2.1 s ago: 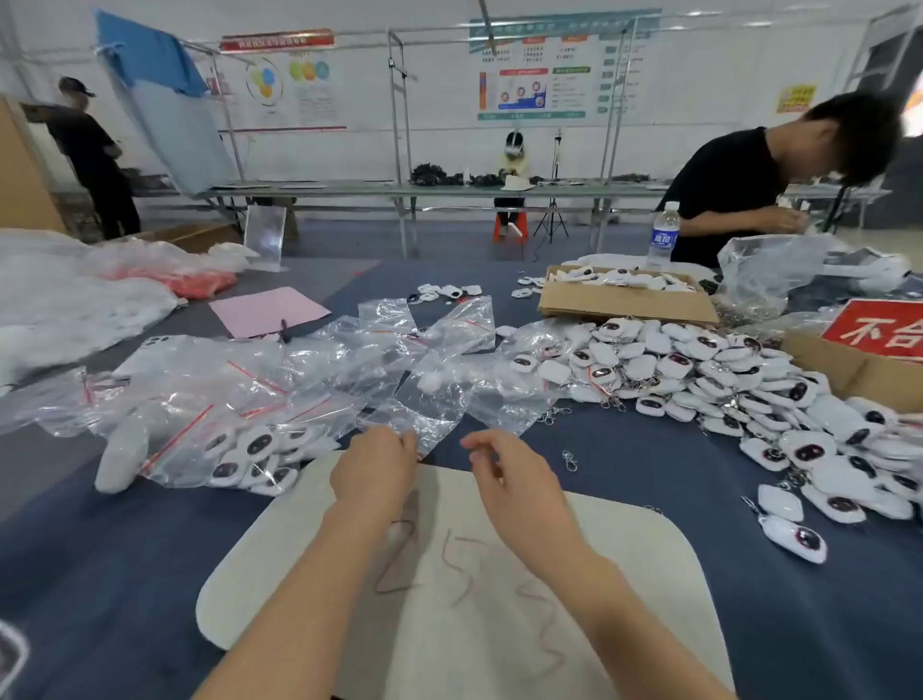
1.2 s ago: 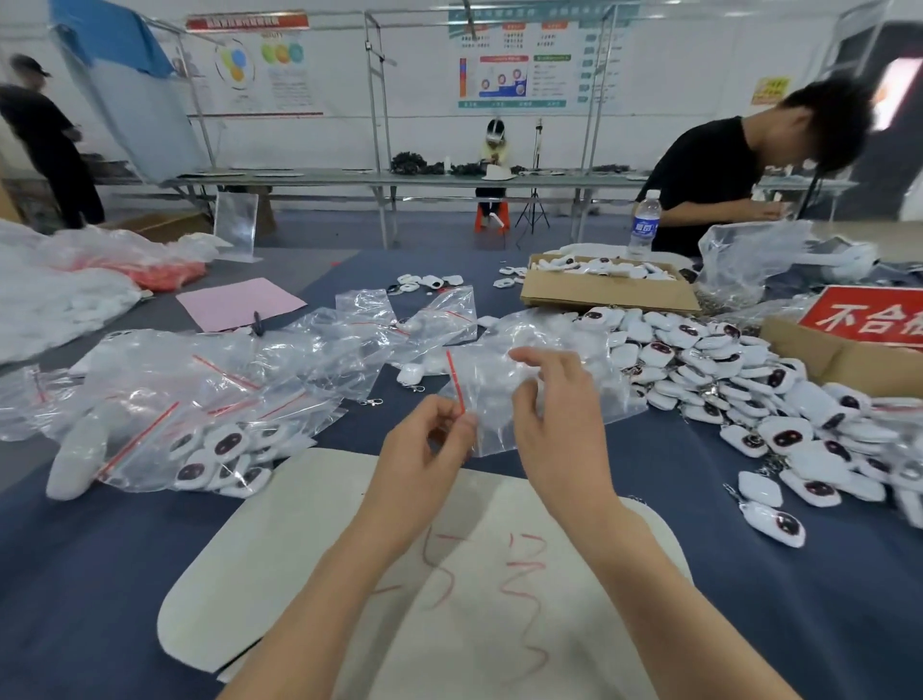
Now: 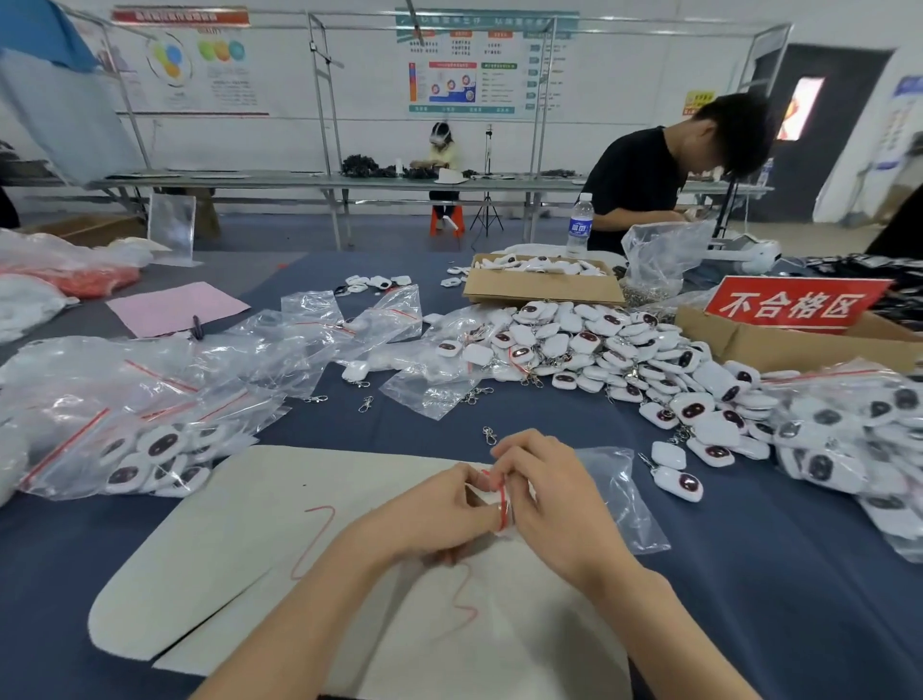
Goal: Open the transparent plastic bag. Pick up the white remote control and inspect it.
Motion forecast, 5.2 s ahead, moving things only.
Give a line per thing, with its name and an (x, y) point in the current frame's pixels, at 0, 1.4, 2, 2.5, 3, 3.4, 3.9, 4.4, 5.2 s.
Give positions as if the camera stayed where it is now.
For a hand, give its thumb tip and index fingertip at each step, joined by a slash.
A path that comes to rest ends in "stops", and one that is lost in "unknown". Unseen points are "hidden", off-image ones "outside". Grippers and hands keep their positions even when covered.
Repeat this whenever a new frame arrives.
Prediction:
transparent zip bag with red seal: (603, 502) (559, 471) stops
white keychain remote control: hidden (510, 339) (474, 390) (464, 401) (468, 406) stops
left hand: (511, 516)/(495, 500) (525, 342)/(511, 339) (465, 385)/(474, 364) (459, 394)/(467, 377) (461, 398)/(476, 386) stops
right hand: (516, 474)/(493, 488) (556, 388)/(548, 374) (473, 390)/(463, 390) (475, 401)/(460, 398) (476, 406)/(467, 400) stops

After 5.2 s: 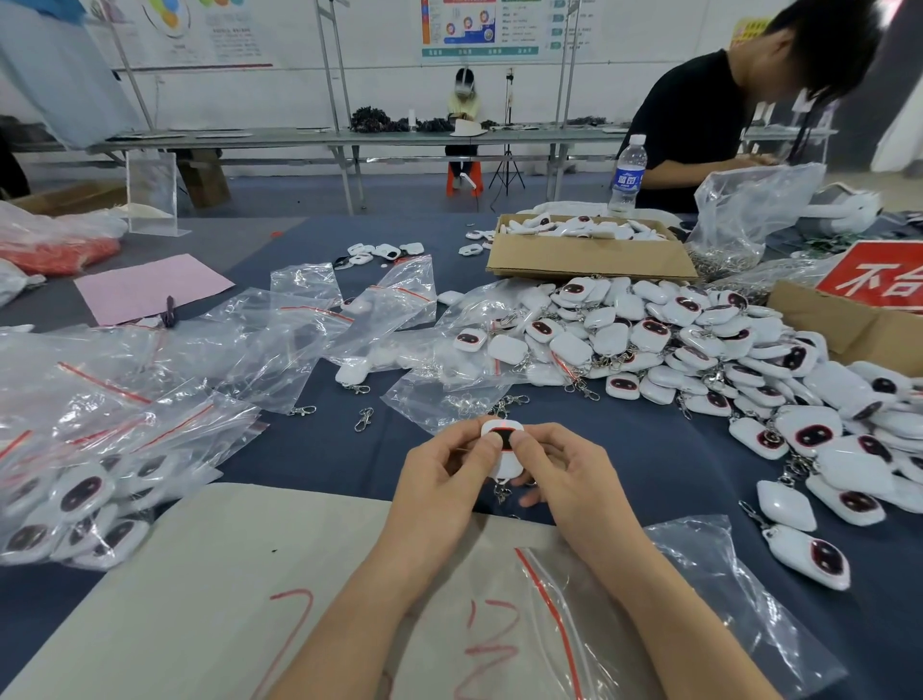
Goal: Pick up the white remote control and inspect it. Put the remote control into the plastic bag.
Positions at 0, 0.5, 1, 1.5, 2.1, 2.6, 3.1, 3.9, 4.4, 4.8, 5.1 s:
transparent zip bag with red seal: (676, 612) (676, 612) (676, 612) (676, 612) (676, 612) (676, 612) (676, 612) (707, 602) (683, 587) (701, 590) (672, 589)
white keychain remote control: (502, 446) (502, 440) (502, 441) (503, 438) (483, 449) (494, 424) (484, 418) (560, 492) (556, 503) (639, 617) (639, 617)
left hand: (495, 433)/(517, 421) (506, 454)/(516, 416) (505, 457)/(514, 419) (504, 452)/(501, 430) (480, 459)/(476, 452) (503, 455)/(498, 423) (483, 434)/(500, 400) (538, 466)/(549, 456) (537, 473)/(544, 475) (598, 544)/(591, 552) (541, 481)/(551, 522)
right hand: (517, 434)/(503, 435) (518, 433)/(503, 426) (519, 437)/(504, 431) (524, 441)/(508, 415) (501, 455)/(493, 431) (505, 440)/(498, 421) (531, 428)/(508, 413) (601, 474)/(581, 481) (609, 458)/(586, 460) (611, 460)/(584, 460) (586, 471)/(544, 470)

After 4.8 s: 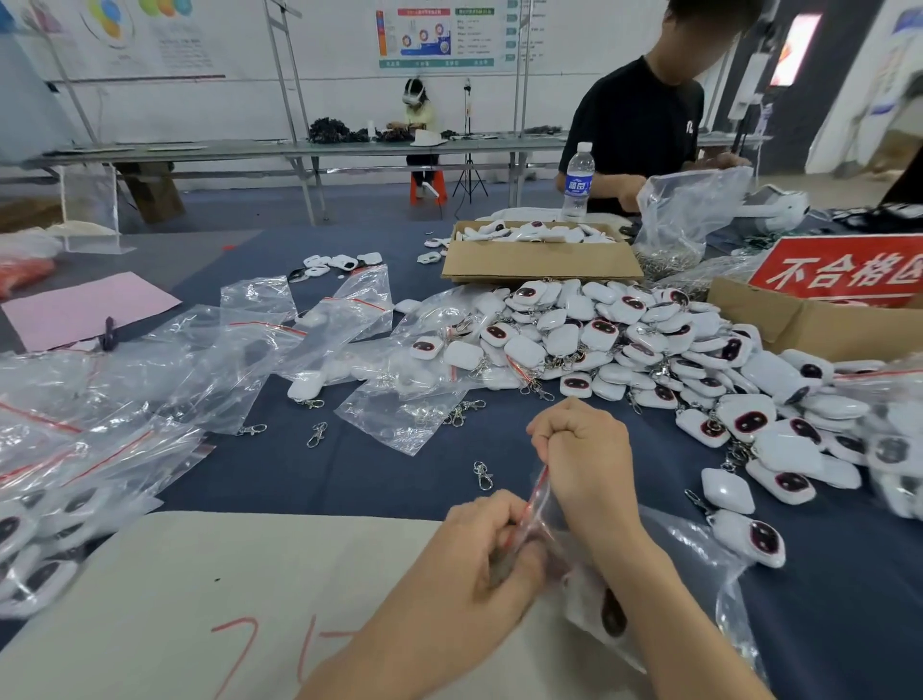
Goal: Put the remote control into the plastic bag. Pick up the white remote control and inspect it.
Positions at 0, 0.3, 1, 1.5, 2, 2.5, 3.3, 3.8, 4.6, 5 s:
transparent zip bag with red seal: (642, 580) (616, 582) (596, 576) stops
white keychain remote control: hidden hidden (525, 344) (448, 433) (454, 444) (462, 443) (465, 448) (464, 451) (464, 446) (459, 458)
left hand: (546, 544)/(541, 552) (486, 486)/(499, 526) (400, 422)/(439, 466) (437, 430)/(451, 421) (446, 441)/(462, 424) (453, 440)/(473, 422) (470, 459)/(471, 415) (467, 464)/(471, 422) (462, 452)/(459, 440) (457, 455)/(450, 413)
right hand: (562, 459)/(534, 460) (540, 471)/(495, 474) (514, 353)/(525, 340) (457, 443)/(442, 429) (461, 445)/(449, 429) (469, 437)/(454, 425) (473, 441)/(462, 432) (471, 442)/(461, 439) (482, 454)/(477, 442) (471, 463)/(468, 436)

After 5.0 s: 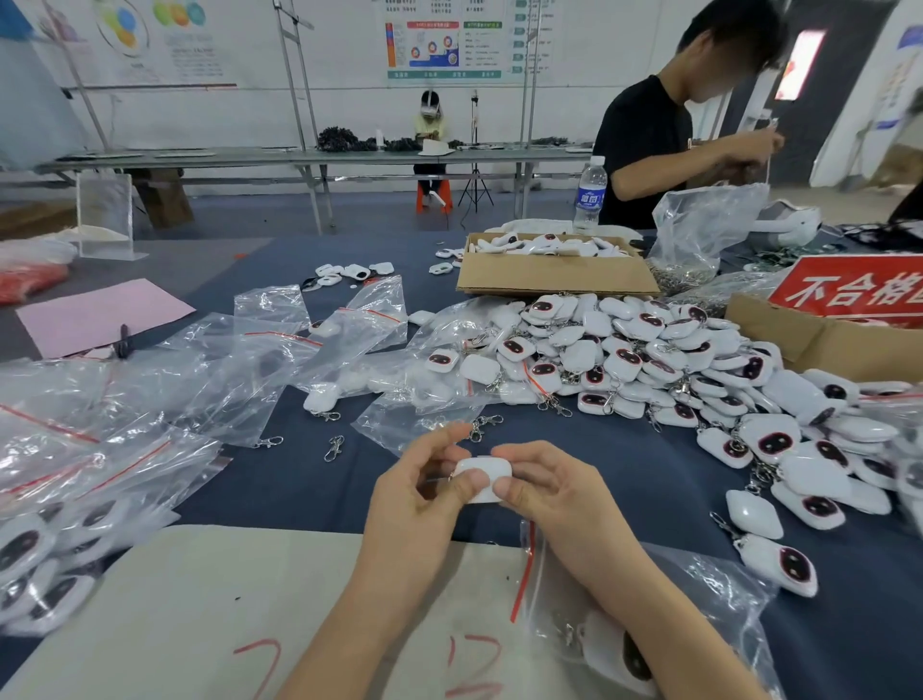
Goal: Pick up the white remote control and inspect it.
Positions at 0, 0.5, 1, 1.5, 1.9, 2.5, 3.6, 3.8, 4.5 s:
transparent zip bag with red seal: (642, 609) (642, 609) (642, 609) (642, 609) (642, 609) (642, 609) (642, 609) (642, 609) (588, 623)
white keychain remote control: (482, 478) (477, 474) (496, 464) (470, 472) (485, 466) (490, 456) (499, 464) (475, 464) (474, 519)
left hand: (480, 474)/(475, 432) (464, 458)/(469, 441) (484, 463)/(508, 444) (476, 485)/(484, 424) (478, 458)/(480, 455) (483, 475)/(494, 443) (471, 479)/(484, 457) (454, 451)/(474, 433) (481, 497)/(485, 477)
right hand: (494, 482)/(491, 454) (495, 480)/(485, 453) (495, 465)/(502, 459) (484, 485)/(492, 461) (490, 463)/(492, 452) (507, 448)/(497, 441) (499, 482)/(495, 446) (480, 476)/(483, 423) (523, 505)/(508, 487)

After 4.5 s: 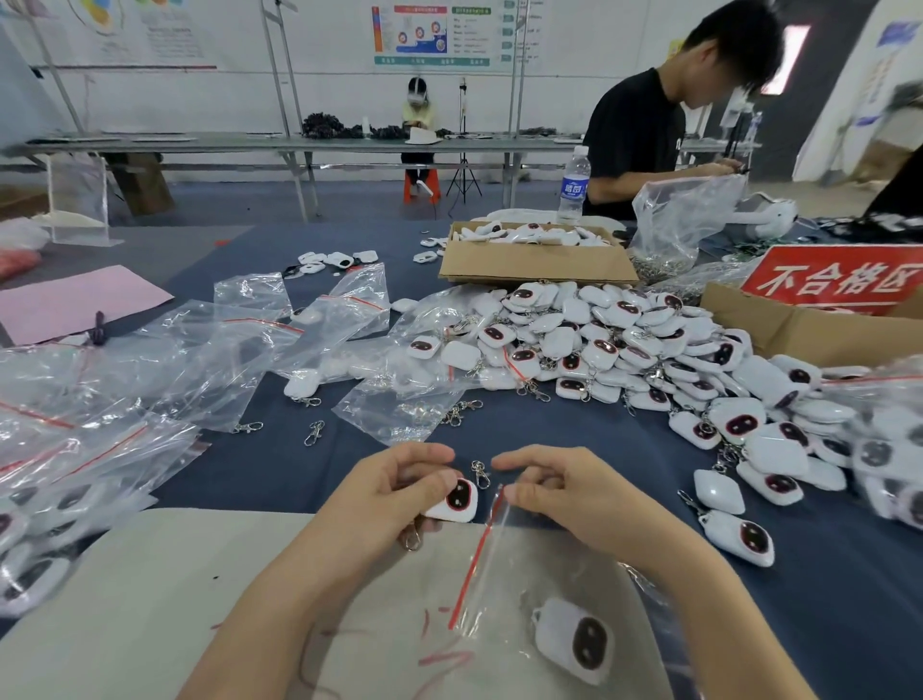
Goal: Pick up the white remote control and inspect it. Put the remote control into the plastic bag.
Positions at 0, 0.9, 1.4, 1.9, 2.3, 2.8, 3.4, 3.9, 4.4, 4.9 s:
transparent zip bag with red seal: (555, 592) (546, 562) (570, 559) (566, 560) (542, 558) (539, 550) stops
white keychain remote control: (450, 498) (495, 488) (533, 555) stops
white keychain remote control: (718, 491) (718, 491) (718, 491) (718, 491) (682, 465) (634, 432) (452, 432) (453, 445) (458, 448) (464, 449)
left hand: (456, 476)/(460, 457) (469, 463)/(477, 439) (520, 492)/(525, 431) (465, 464)/(467, 452) (422, 459)/(442, 445) (412, 450)/(436, 441) (463, 445)/(466, 435) (445, 433)/(468, 420) (448, 437)/(481, 429) (466, 450)/(486, 424)
right hand: (498, 485)/(484, 467) (499, 441)/(493, 424) (486, 448)/(471, 424) (636, 380)/(601, 361) (669, 483)/(648, 463) (653, 425)/(644, 411) (462, 425)/(461, 384) (467, 442)/(459, 414) (472, 441)/(465, 419) (474, 439)/(471, 422)

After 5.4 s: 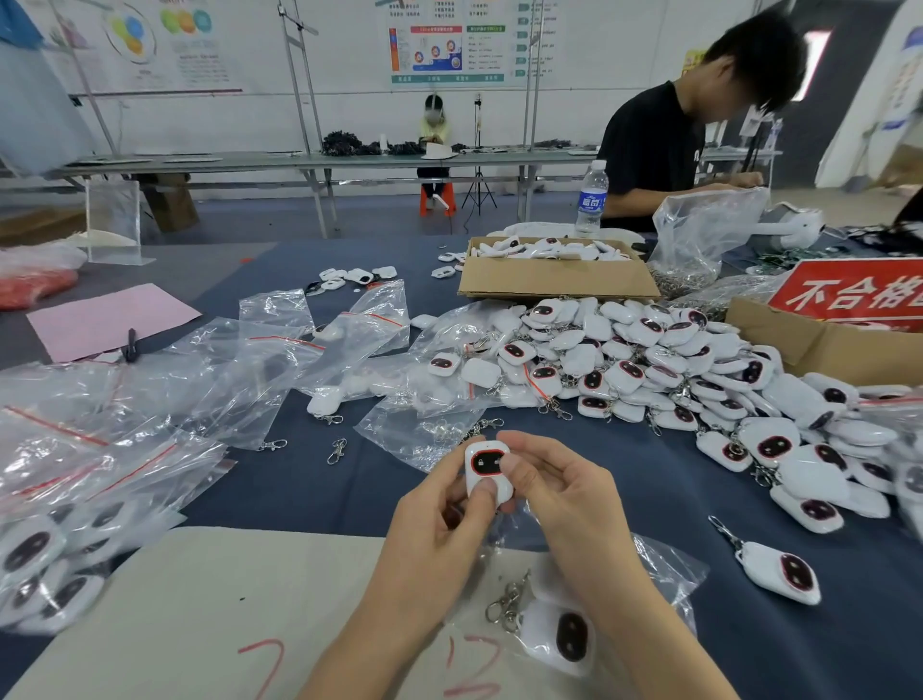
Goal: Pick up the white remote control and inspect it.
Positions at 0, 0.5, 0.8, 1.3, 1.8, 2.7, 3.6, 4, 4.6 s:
white keychain remote control: (489, 469) (491, 469) (488, 460) (489, 459) (491, 463) (508, 462) (477, 472) (457, 508) (520, 535)
left hand: (488, 478)/(510, 449) (493, 478)/(491, 433) (474, 475)/(488, 449) (475, 466)/(476, 456) (480, 476)/(487, 449) (478, 459)/(501, 443) (481, 470)/(497, 444) (434, 508)/(462, 502) (494, 509)/(499, 483)
right hand: (504, 460)/(497, 441) (508, 460)/(499, 440) (486, 476)/(487, 451) (497, 471)/(498, 453) (502, 471)/(496, 449) (492, 468)/(509, 455) (499, 469)/(490, 448) (510, 484)/(499, 478) (516, 486)/(503, 487)

